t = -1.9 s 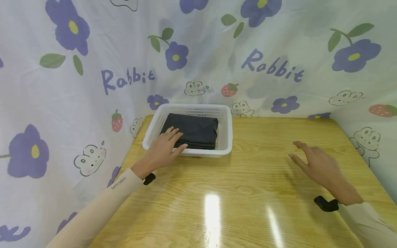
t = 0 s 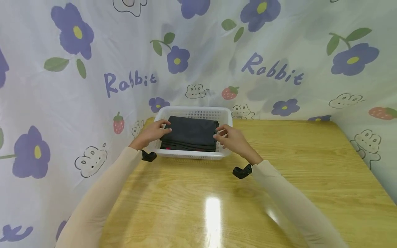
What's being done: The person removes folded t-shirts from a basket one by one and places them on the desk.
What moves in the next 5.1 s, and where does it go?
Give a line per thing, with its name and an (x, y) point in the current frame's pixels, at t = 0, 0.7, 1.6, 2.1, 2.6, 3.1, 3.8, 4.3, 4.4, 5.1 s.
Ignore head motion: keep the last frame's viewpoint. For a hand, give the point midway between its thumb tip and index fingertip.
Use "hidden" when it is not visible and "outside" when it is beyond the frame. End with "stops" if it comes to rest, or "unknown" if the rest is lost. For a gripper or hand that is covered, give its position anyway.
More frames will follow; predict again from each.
folded black t-shirt: (190, 132) (190, 133) (190, 132) (190, 132) (191, 130) (193, 128) (199, 129) (204, 130) (205, 130) (215, 129)
left hand: (163, 126) (165, 128) (166, 131) (168, 132) (167, 129) (168, 127) (174, 128) (179, 129) (180, 129) (188, 130)
right hand: (208, 134) (200, 133) (198, 131) (198, 130) (200, 127) (203, 125) (211, 125) (216, 126) (217, 125) (228, 124)

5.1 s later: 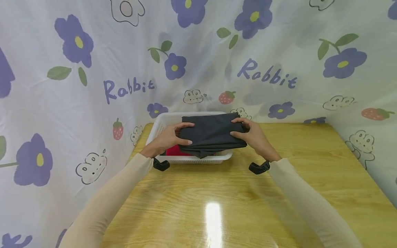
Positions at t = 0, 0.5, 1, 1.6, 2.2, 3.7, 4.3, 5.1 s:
folded black t-shirt: (212, 132) (221, 133) (232, 133) (247, 136) (264, 137) (287, 141) stops
left hand: (186, 134) (194, 133) (205, 134) (221, 135) (239, 135) (263, 139) (263, 143) (261, 142)
right hand: (225, 128) (235, 128) (246, 129) (262, 132) (280, 135) (301, 137) (298, 142) (298, 141)

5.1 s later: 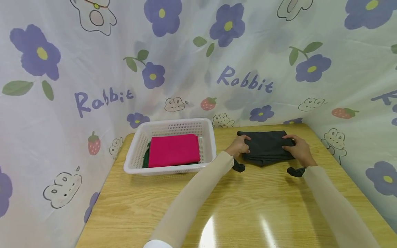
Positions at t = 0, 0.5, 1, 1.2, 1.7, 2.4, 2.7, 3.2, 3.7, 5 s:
left hand: (244, 146) (242, 147) (244, 144) (243, 142) (226, 139) (195, 136) (185, 136) (167, 136) (158, 139) (152, 146)
right hand: (278, 142) (280, 143) (280, 140) (273, 139) (257, 137) (236, 139) (226, 138) (210, 140) (196, 143) (181, 147)

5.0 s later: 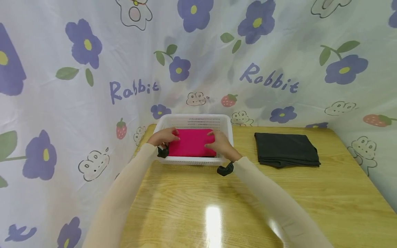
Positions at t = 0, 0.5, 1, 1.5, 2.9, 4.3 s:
folded bright pink t-shirt: (192, 143) (191, 142) (192, 142) (192, 142) (192, 137) (193, 133)
right hand: (200, 140) (200, 142) (198, 140) (196, 140) (197, 135) (198, 130)

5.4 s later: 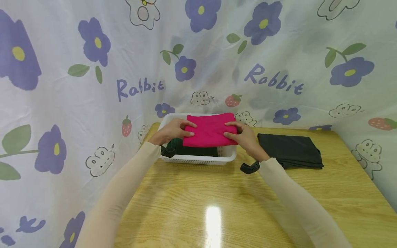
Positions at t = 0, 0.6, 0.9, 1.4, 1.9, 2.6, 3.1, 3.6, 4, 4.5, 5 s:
folded bright pink t-shirt: (210, 131) (219, 132) (226, 135) (237, 138) (251, 144) (268, 153) (275, 163) (275, 174) (272, 179) (271, 181) (270, 183)
left hand: (189, 132) (197, 133) (203, 135) (214, 140) (227, 145) (244, 156) (252, 167) (253, 177) (249, 182) (246, 185) (244, 186)
right hand: (219, 129) (229, 131) (236, 133) (249, 138) (264, 144) (283, 156) (290, 166) (289, 176) (285, 180) (284, 183) (283, 185)

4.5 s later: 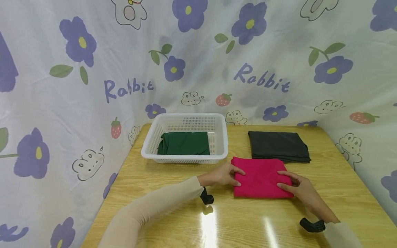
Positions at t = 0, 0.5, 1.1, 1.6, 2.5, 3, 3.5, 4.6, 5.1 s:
left hand: (238, 182) (236, 184) (235, 184) (233, 183) (219, 150) (199, 131) (187, 128) (174, 135) (171, 135)
right hand: (273, 179) (273, 180) (273, 181) (279, 170) (251, 148) (232, 141) (215, 138) (196, 137) (194, 139)

